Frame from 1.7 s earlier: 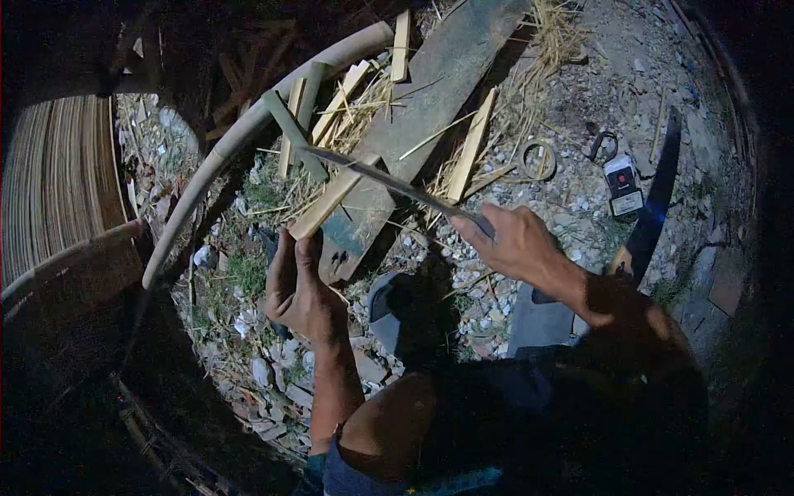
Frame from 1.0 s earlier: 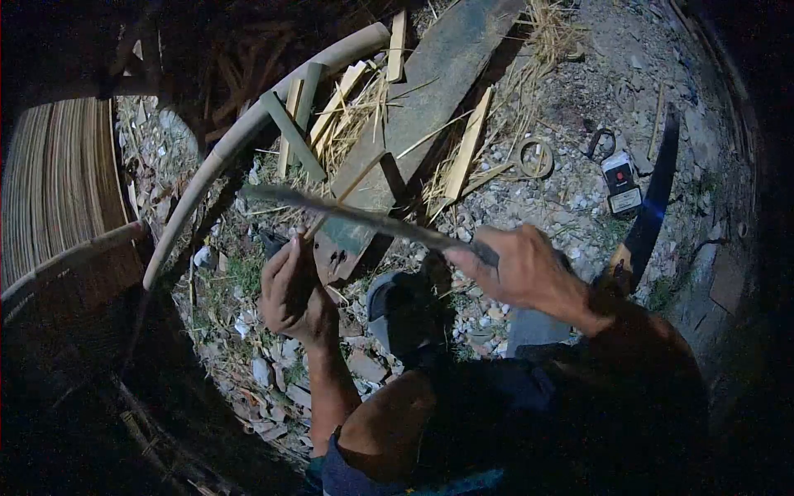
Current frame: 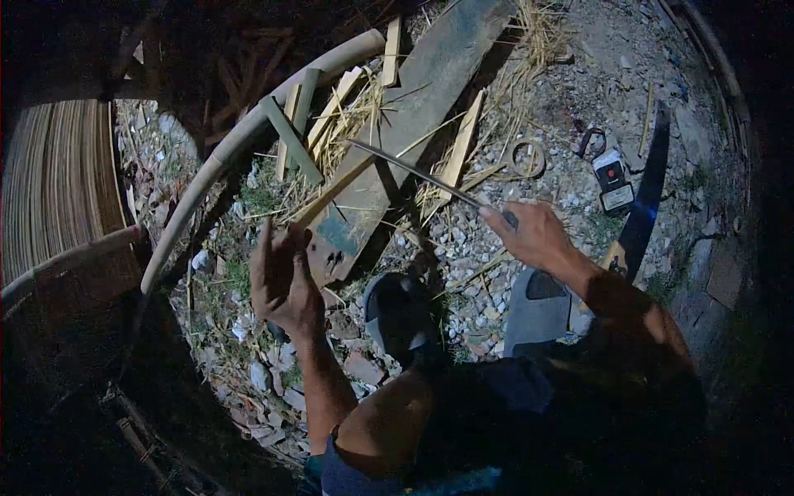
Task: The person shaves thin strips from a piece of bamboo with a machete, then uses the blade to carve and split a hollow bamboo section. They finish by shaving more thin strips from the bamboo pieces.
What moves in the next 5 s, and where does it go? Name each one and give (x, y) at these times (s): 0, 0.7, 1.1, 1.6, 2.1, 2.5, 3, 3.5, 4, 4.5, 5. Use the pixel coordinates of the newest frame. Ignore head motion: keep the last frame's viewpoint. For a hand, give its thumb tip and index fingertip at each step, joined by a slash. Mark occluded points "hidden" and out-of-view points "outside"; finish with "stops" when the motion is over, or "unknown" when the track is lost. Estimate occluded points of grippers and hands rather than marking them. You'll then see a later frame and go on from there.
machete with a grey handle: (432, 181) (423, 176) (351, 210) (393, 174) (416, 173) (409, 172) (409, 171) (434, 162) (353, 186) (325, 234) (366, 219)
short pale bamboo slat: (333, 191) (329, 177) (322, 172) (319, 179) (277, 180) hidden hidden hidden hidden hidden hidden
green-backed bamboo slat: (293, 139) (293, 139) (293, 139) (293, 139) (293, 139) (293, 139) (291, 137) (269, 168) (329, 198) (330, 208) (333, 208)
left hand: (297, 241)/(276, 223) (289, 199)/(290, 191) (271, 213)/(269, 205) (266, 218)/(270, 212) (211, 228)/(221, 220) (270, 162)/(265, 175) (309, 174)/(289, 176) (249, 214)/(227, 201) (301, 229)/(281, 210) (305, 244)/(290, 229) (303, 252)/(291, 234)
right hand: (486, 213)/(518, 226) (485, 210)/(516, 227) (430, 244)/(469, 247) (447, 210)/(479, 219) (469, 205)/(496, 212) (465, 209)/(494, 216) (464, 210)/(493, 213) (493, 211)/(507, 219) (442, 242)/(458, 248) (414, 277)/(457, 280) (444, 254)/(477, 259)

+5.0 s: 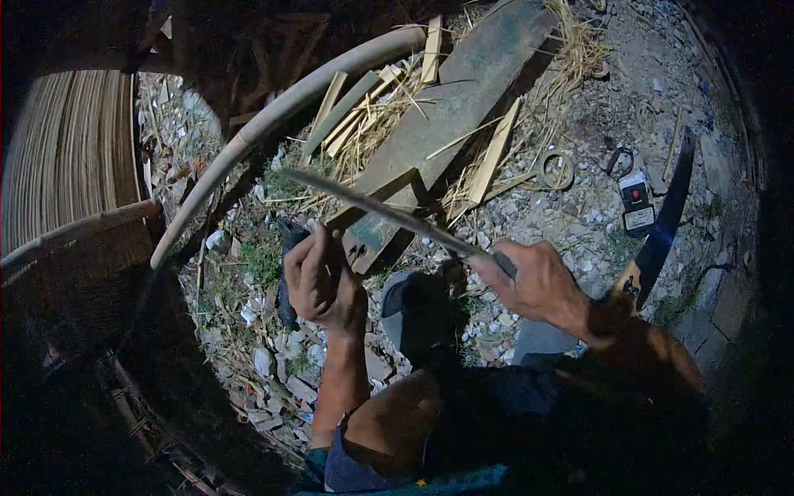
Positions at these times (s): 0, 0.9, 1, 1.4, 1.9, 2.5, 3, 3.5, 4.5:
machete with a grey handle: (399, 216) (452, 197) (444, 199) (400, 228) (419, 210) (451, 195) (413, 227) (396, 236) (468, 192)
green-backed bamboo slat: (371, 201) (372, 202) (376, 200) (386, 208) (385, 211) (378, 208) (386, 206) (379, 208) (367, 212)
left hand: (333, 243)/(324, 224) (333, 234)/(319, 225) (349, 237)/(335, 227) (358, 257)/(357, 261) (358, 260)/(359, 263) (352, 250)/(345, 247) (340, 256)/(327, 249) (337, 260)/(332, 256) (326, 247)/(313, 243)
right hand: (476, 258)/(505, 266) (503, 241)/(526, 255) (499, 244)/(522, 256) (474, 268)/(507, 273) (482, 252)/(516, 253) (506, 229)/(523, 222) (485, 262)/(519, 270) (476, 274)/(515, 273) (530, 231)/(545, 253)

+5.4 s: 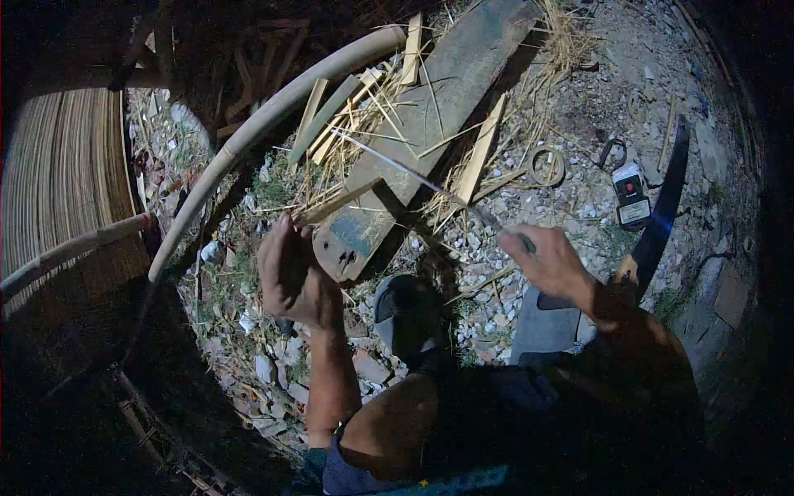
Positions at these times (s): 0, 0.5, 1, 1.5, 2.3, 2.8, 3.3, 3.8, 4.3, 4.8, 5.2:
machete with a grey handle: (432, 186) (397, 217) (420, 202) (374, 236) (400, 229) (393, 227) (411, 214) (373, 253) (410, 196) stops
green-backed bamboo slat: (340, 201) (341, 221) (330, 224) (327, 223) (330, 226) (328, 226) (317, 225) (316, 225) (289, 234) hidden hidden
left hand: (305, 236)/(282, 220) (318, 270)/(301, 261) (300, 267)/(292, 257) (285, 272)/(289, 265) (296, 267)/(283, 253) (293, 271)/(278, 260) (288, 271)/(275, 266) (283, 271)/(275, 271) (238, 270)/(240, 273) (279, 162)/(256, 153) (296, 159)/(285, 161)
right hand: (503, 238)/(516, 245) (462, 258)/(496, 262) (474, 237)/(506, 246) (438, 274)/(474, 273) (457, 266)/(496, 268) (454, 262)/(486, 259) (467, 255)/(498, 265) (445, 279)/(482, 274) (466, 229)/(496, 235) (463, 235)/(494, 237) (468, 230)/(495, 235)

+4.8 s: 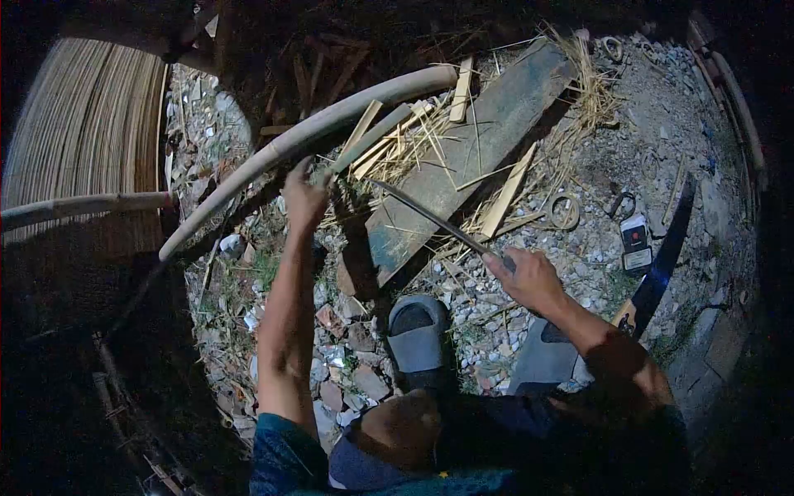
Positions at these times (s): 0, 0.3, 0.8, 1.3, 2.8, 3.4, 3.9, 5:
machete with a grey handle: (442, 222) (446, 223) (454, 228) (477, 226) (441, 221) (416, 245) (446, 231) (467, 218)
green-backed bamboo slat: (371, 138) (371, 135) (371, 139) (261, 206) (401, 198) (423, 203) (420, 207) (420, 221)
left hand: (327, 168)/(305, 156) (341, 170)/(329, 170) (350, 173)/(331, 167) (296, 204)/(286, 189) (354, 245)/(348, 227) (377, 246)/(379, 249) (371, 248)/(374, 254) (391, 266)/(391, 265)
right hand: (488, 260)/(513, 267) (493, 257)/(514, 266) (502, 264)/(520, 272) (537, 273)/(539, 278) (496, 256)/(518, 268) (488, 286)/(510, 292) (503, 270)/(522, 277) (512, 257)/(533, 262)

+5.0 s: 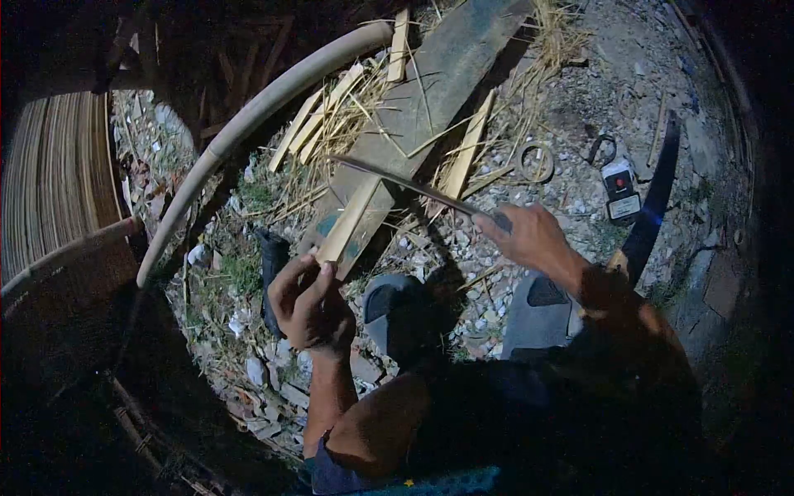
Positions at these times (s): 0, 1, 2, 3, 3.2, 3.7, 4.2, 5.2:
machete with a grey handle: (422, 188) (402, 210) (453, 182) (365, 211) (358, 229) (397, 196) (376, 233) (401, 208)
green-backed bamboo slat: (349, 219) (348, 217) (328, 235) (320, 210) (324, 208) (330, 212) (342, 214) (311, 210)
left hand: (336, 267)/(332, 270) (309, 271)/(269, 260) (370, 196)/(374, 169) (277, 253)/(279, 244) (276, 256)/(279, 247) (296, 261)/(288, 247) (304, 270)/(303, 258) (268, 252)/(269, 249)
right hand: (479, 227)/(506, 227) (468, 258)/(502, 255) (511, 227)/(522, 252) (426, 263)/(459, 263) (432, 257)/(463, 250) (456, 241)/(491, 248) (456, 263)/(487, 263) (463, 250)/(493, 257)

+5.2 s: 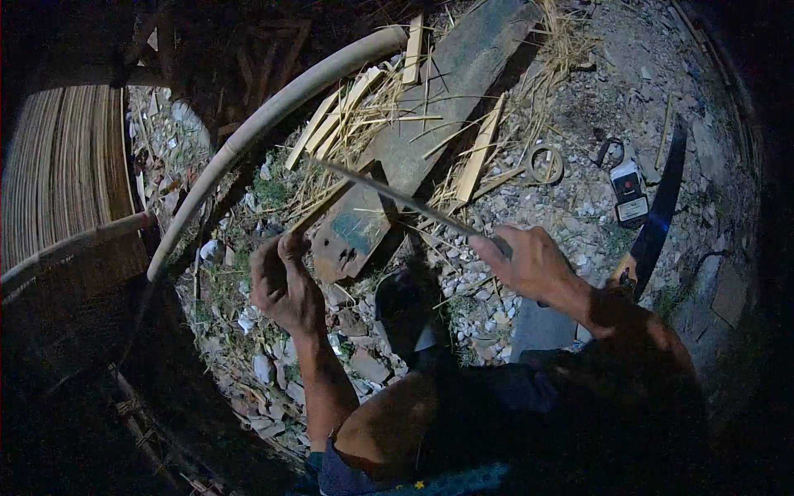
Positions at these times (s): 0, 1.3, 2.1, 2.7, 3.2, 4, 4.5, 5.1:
machete with a grey handle: (414, 203) (424, 185) (429, 187) (444, 172) (384, 202) (379, 216) (408, 193) (427, 199)
green-backed bamboo slat: (328, 201) (193, 98) hidden hidden hidden hidden hidden hidden
narrow yellow bamboo slat: (311, 129) (311, 129) (298, 125) (356, 199) (359, 194) (351, 199) (357, 199) (361, 216)
left hand: (284, 239)/(285, 237) (181, 173)/(183, 162) (269, 165)/(263, 168) (304, 223)/(292, 225) (330, 226)/(330, 228) (313, 250)/(316, 255) (306, 249)/(310, 251) (325, 273)/(321, 269)
right hand: (474, 244)/(504, 253) (483, 225)/(507, 232) (492, 227)/(512, 234) (501, 224)/(518, 239) (458, 255)/(485, 263) (452, 256)/(488, 256) (467, 235)/(495, 235) (489, 239)/(514, 241)

